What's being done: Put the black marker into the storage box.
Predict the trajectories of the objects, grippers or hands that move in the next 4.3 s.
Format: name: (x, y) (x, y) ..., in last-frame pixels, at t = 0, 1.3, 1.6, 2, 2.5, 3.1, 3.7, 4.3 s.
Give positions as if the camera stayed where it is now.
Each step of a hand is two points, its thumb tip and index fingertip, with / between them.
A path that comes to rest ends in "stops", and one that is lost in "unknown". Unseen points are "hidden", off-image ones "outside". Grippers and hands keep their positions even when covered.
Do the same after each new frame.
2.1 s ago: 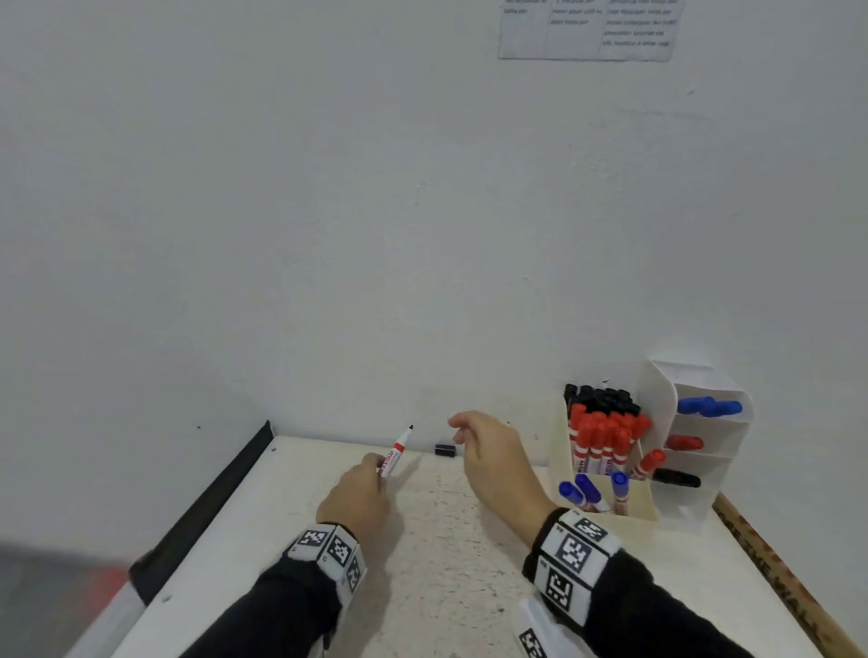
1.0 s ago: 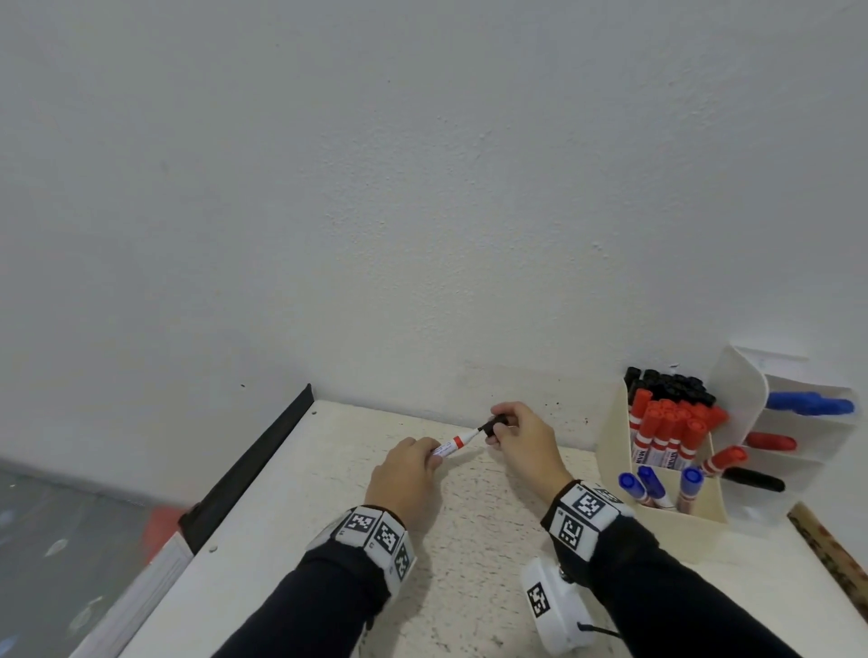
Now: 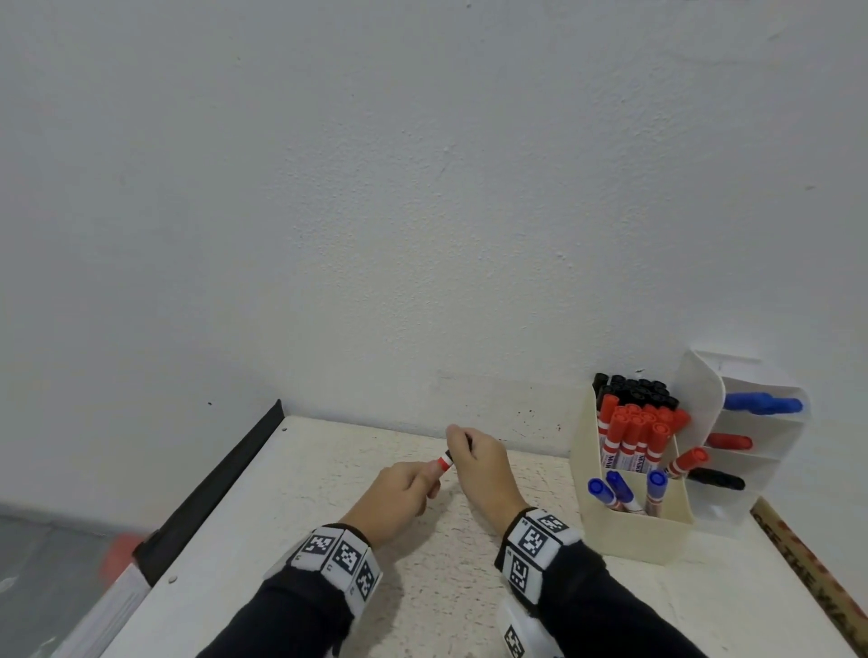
black marker with white barrel: (442, 464) (656, 375) (640, 374) (636, 361) (619, 374) (649, 344) (692, 327) (834, 449)
black marker cap: (457, 449) (683, 341) (655, 343) (663, 322) (633, 339) (661, 306) (747, 281) (855, 433)
blue-capped marker: (605, 495) (608, 478) (631, 484) stops
left hand: (442, 458)/(430, 498) (622, 479)/(627, 464) (648, 490)/(651, 473) (646, 490)/(655, 487) (646, 490)/(650, 481) (641, 487)/(644, 481) (650, 491)/(646, 485) (651, 496)/(641, 479)
right hand: (448, 427)/(462, 459) (670, 336)/(657, 342) (643, 342)/(635, 341) (653, 324)/(645, 318) (627, 329)/(625, 321) (666, 312)/(649, 294) (742, 282)/(734, 263) (847, 440)/(834, 422)

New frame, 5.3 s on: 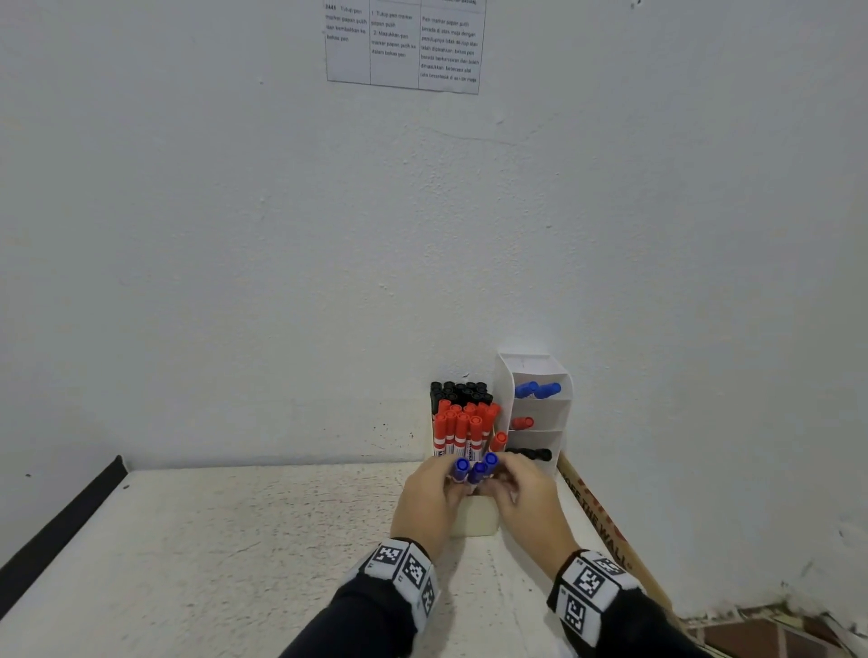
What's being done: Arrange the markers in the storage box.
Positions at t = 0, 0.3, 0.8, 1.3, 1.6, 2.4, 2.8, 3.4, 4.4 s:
blue-capped marker: (461, 469) (458, 477) (445, 475) (446, 472) (446, 472) (446, 479) stops
red-capped marker: (498, 444) (496, 446) (492, 421) stops
left hand: (465, 478)/(472, 462) (452, 489)/(449, 450) (437, 469)/(441, 418) (438, 476)/(444, 424) (433, 479)/(446, 427) (453, 497)/(461, 463) (461, 483)/(472, 460) (450, 504)/(449, 457) (443, 499)/(434, 456)
right hand: (486, 481)/(477, 460) (504, 468)/(500, 438) (486, 458)/(493, 407) (486, 441)/(493, 404) (484, 447)/(492, 406) (497, 472)/(493, 420) (474, 492)/(465, 479) (496, 488)/(477, 453) (530, 458)/(526, 449)

